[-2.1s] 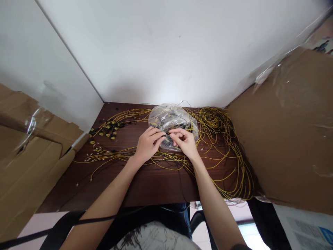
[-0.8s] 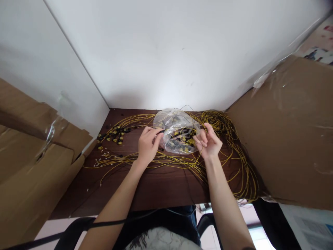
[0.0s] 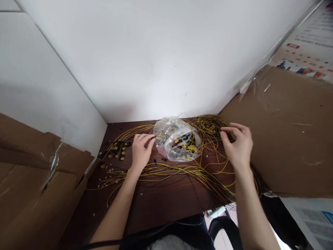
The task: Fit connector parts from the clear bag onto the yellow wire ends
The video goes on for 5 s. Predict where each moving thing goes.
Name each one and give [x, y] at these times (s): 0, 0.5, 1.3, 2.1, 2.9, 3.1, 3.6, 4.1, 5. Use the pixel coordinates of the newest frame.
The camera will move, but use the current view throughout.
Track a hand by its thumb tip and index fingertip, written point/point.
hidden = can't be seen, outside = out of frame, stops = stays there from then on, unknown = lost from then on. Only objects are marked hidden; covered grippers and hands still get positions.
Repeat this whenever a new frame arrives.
small black connector sleeve: [155, 137] [160, 141] [160, 142] [161, 142] [160, 143] [160, 143] [164, 142] stops
left hand: [154, 139]/[156, 137] [158, 144]/[161, 139] [155, 144]/[158, 141] [152, 145]/[157, 138] [153, 142]/[156, 141] [153, 141]/[156, 142] [154, 146]/[158, 144] [156, 146]/[156, 145] [156, 144]/[157, 144]
right hand: [222, 133]/[221, 130] [163, 144]/[160, 143] [166, 143]/[164, 144] [166, 144]/[164, 145] [165, 144]/[164, 146] [164, 144]/[163, 146] [168, 141]/[166, 143] stops

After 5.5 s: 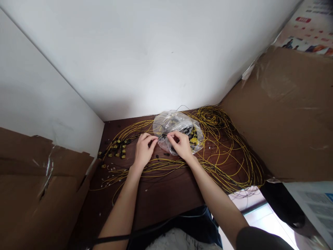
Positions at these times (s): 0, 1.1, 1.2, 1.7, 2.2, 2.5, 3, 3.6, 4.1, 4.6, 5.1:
left hand: [157, 140]/[159, 139] [159, 141]/[160, 142] [159, 141]/[160, 142] [157, 140]/[160, 140] [159, 140]/[159, 140] [156, 138]/[157, 137] [151, 136]/[152, 139] [155, 137]/[157, 138] [155, 138]/[157, 139] [155, 138]/[155, 138] [159, 141]/[160, 140]
right hand: [169, 136]/[167, 138] [169, 136]/[167, 138] [169, 136]/[167, 138] [170, 135]/[169, 136] [170, 135]/[169, 138] [169, 136]/[169, 139] [169, 136]/[168, 137] [167, 137]/[166, 138] [169, 135]/[167, 135] [165, 140]/[163, 136] [164, 142]/[164, 143]

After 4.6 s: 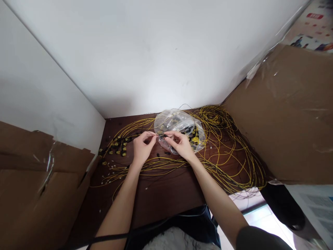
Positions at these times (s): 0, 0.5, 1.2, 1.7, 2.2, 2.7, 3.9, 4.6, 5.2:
small black connector sleeve: [162, 135] [163, 138] [162, 138] [163, 139] [163, 139] [164, 136] [168, 133] [171, 132] [171, 132]
thin black wire: hidden hidden hidden hidden hidden hidden [155, 129] [140, 136] [158, 112]
left hand: [156, 137]/[157, 137] [160, 139]/[161, 138] [158, 137]/[159, 139] [158, 138]/[160, 137] [159, 139]/[160, 138] [158, 139]/[159, 135] [148, 132]/[151, 126] [112, 128]/[131, 129] [150, 134]/[152, 132]
right hand: [166, 138]/[164, 135] [165, 141]/[165, 142] [164, 142]/[164, 143] [166, 141]/[167, 143] [166, 140]/[166, 143] [169, 137]/[168, 141] [172, 134]/[171, 136] [173, 132]/[173, 135] [174, 132]/[172, 135]

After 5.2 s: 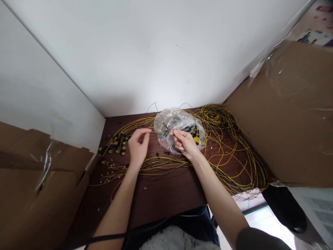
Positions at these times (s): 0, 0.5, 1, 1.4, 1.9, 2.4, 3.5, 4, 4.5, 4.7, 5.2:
small black connector sleeve: [171, 132] [165, 137] [163, 137] [162, 137] [164, 137] [163, 140] [165, 137] [164, 135] [165, 135] [164, 138] [162, 138]
yellow wire: [162, 131] [167, 137] [165, 138] [164, 138] [166, 137] [175, 132] [168, 139] [166, 136] [168, 135] [166, 138] [165, 139]
thin black wire: [158, 111] [166, 116] hidden hidden hidden hidden hidden hidden hidden hidden hidden
left hand: [149, 134]/[151, 132] [164, 140]/[164, 135] [162, 139]/[162, 138] [162, 138]/[159, 136] [163, 141]/[158, 135] [160, 142]/[164, 142] [160, 139]/[161, 132] [160, 139]/[162, 137] [161, 139]/[162, 134] [164, 141]/[165, 138] [163, 140]/[162, 136]
right hand: [174, 131]/[171, 134] [167, 138]/[167, 143] [166, 139]/[165, 140] [163, 141]/[164, 141] [168, 136]/[168, 138] [187, 126]/[186, 128] [165, 141]/[169, 137] [167, 138]/[165, 135] [169, 136]/[169, 137] [166, 138]/[166, 140] [165, 140]/[163, 142]

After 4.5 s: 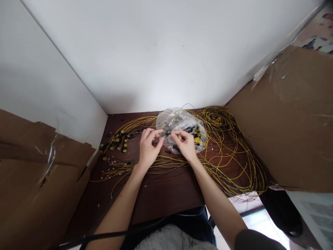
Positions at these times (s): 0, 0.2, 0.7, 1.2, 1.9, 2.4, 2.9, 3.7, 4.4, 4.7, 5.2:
small black connector sleeve: [167, 134] [166, 137] [164, 137] [159, 133] [154, 129] [155, 128] [165, 136] [166, 137] [165, 136] [165, 137] [161, 131]
yellow wire: [171, 134] [168, 137] [167, 138] [165, 136] [163, 136] [162, 136] [168, 137] [169, 137] [168, 137] [168, 137] [164, 138]
left hand: [163, 138]/[165, 133] [166, 140]/[167, 137] [165, 139]/[164, 135] [162, 135]/[162, 133] [158, 133]/[156, 129] [157, 132]/[156, 128] [168, 139]/[168, 137] [168, 140]/[169, 136] [168, 140]/[170, 137] [167, 140]/[169, 137] [163, 134]/[162, 131]
right hand: [171, 135]/[171, 136] [169, 137]/[168, 139] [167, 139]/[165, 141] [167, 138]/[166, 141] [167, 139]/[166, 142] [167, 139]/[166, 142] [170, 137]/[169, 139] [170, 138]/[170, 140] [169, 138]/[169, 141] [170, 137]/[169, 142] [165, 142]/[165, 145]

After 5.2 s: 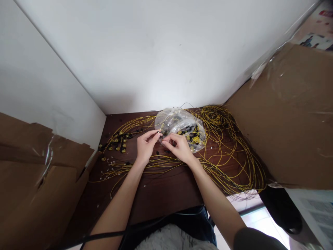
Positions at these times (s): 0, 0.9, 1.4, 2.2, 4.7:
small black connector sleeve: [159, 131] [159, 131] [154, 129] [154, 131] [123, 125]
yellow wire: [162, 138] [162, 138] [162, 138] [164, 137] [207, 148]
left hand: [161, 134]/[161, 131] [160, 133]/[160, 130] [156, 131]/[156, 128] [154, 130]/[155, 130] [123, 123]/[126, 124]

